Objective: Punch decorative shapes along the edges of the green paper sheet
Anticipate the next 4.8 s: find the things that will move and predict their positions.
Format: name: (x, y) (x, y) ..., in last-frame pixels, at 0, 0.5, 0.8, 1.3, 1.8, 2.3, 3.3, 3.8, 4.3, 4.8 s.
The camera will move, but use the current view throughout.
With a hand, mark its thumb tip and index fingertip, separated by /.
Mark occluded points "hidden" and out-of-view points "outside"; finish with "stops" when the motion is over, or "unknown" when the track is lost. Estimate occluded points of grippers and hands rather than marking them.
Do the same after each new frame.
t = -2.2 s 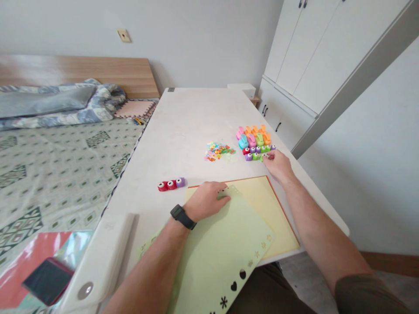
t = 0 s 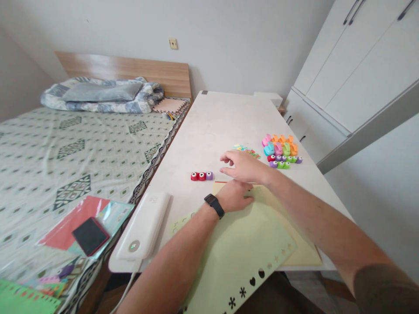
light green paper sheet: (237, 249) (237, 249) (237, 249) (235, 246) (239, 236) stops
small red craft punch: (194, 176) (193, 176) (192, 171) (252, 161) (269, 180) (266, 184) (264, 187) stops
right hand: (222, 170)/(221, 161) (191, 180)/(197, 173) (191, 174)/(193, 171) (253, 163)/(251, 154) (268, 188)/(267, 176) (266, 192)/(264, 181) (264, 196)/(262, 184) (261, 195)/(259, 184) stops

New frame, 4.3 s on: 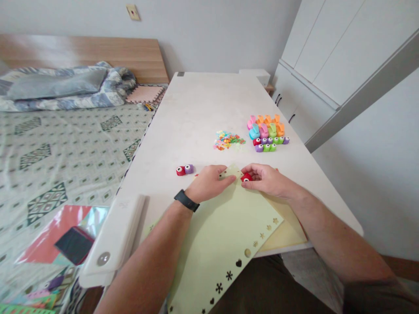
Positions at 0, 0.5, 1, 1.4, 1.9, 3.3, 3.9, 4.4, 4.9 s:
left hand: (235, 177)/(229, 183) (235, 177)/(228, 182) (234, 177)/(227, 183) (234, 177)/(226, 183) (234, 177)/(226, 183) (244, 182)/(235, 168) (253, 190)/(244, 173) stops

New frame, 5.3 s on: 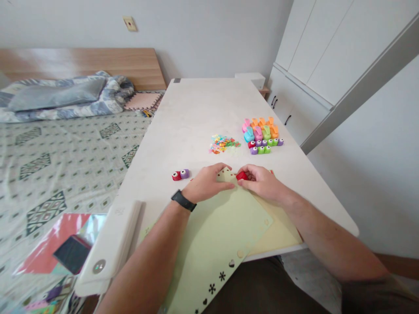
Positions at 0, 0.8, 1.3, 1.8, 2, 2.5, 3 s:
small red craft punch: (242, 176) (246, 167) (246, 163) (244, 157) (251, 153) (280, 149) (274, 148)
left hand: (235, 185)/(232, 171) (229, 181)/(230, 177) (229, 182)/(229, 177) (228, 183)/(228, 177) stops
right hand: (239, 183)/(238, 178) (247, 162)/(241, 167) (243, 162)/(243, 162) (241, 157)/(240, 154) (250, 156)/(249, 151) (278, 149)/(278, 145) (274, 151)/(276, 145)

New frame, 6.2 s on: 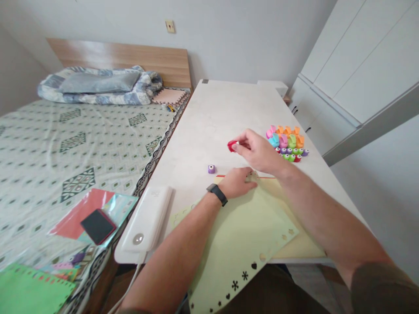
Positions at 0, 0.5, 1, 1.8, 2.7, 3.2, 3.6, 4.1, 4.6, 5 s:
light green paper sheet: (238, 238) (240, 234) (240, 231) (240, 230) (242, 229) stops
small red craft punch: (232, 146) (273, 178) (272, 181) (270, 183) stops
right hand: (233, 146)/(234, 144) (272, 184)/(269, 174) (269, 188)/(269, 180) (267, 192)/(268, 181) (266, 191)/(264, 183) stops

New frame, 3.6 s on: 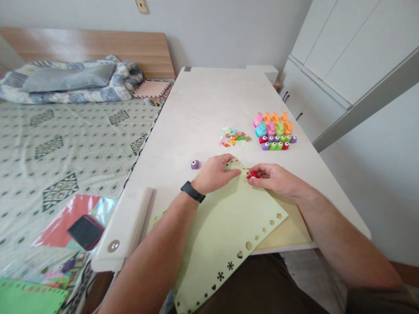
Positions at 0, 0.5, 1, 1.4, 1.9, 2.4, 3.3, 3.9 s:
left hand: (239, 171)/(238, 167) (238, 171)/(238, 167) (237, 171)/(238, 168) (238, 171)/(238, 168) (238, 172)/(238, 168) (237, 171)/(238, 167) (261, 190)/(252, 170) (262, 192)/(252, 176)

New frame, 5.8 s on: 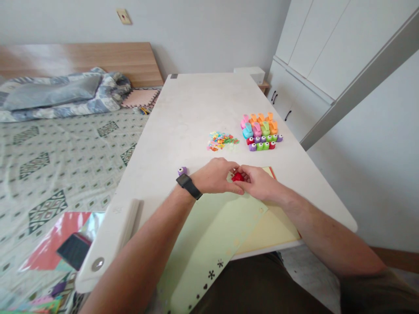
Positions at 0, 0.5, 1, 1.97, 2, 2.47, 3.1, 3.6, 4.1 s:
light green paper sheet: (209, 232) (209, 232) (205, 238) stops
small red craft punch: (238, 177) (239, 175) (243, 164) (243, 154) (243, 153) (245, 152) (241, 157) (273, 136) (281, 143)
left hand: (244, 193)/(239, 176) (231, 184)/(227, 155) (219, 179)/(214, 178) (220, 182)/(216, 182) stops
right hand: (235, 185)/(234, 180) (235, 182)/(236, 177) (243, 162)/(242, 166) (243, 154)/(243, 155) (243, 153)/(244, 153) (244, 152)/(243, 153) (241, 152)/(241, 155) (272, 137)/(275, 134) (278, 147)/(278, 141)

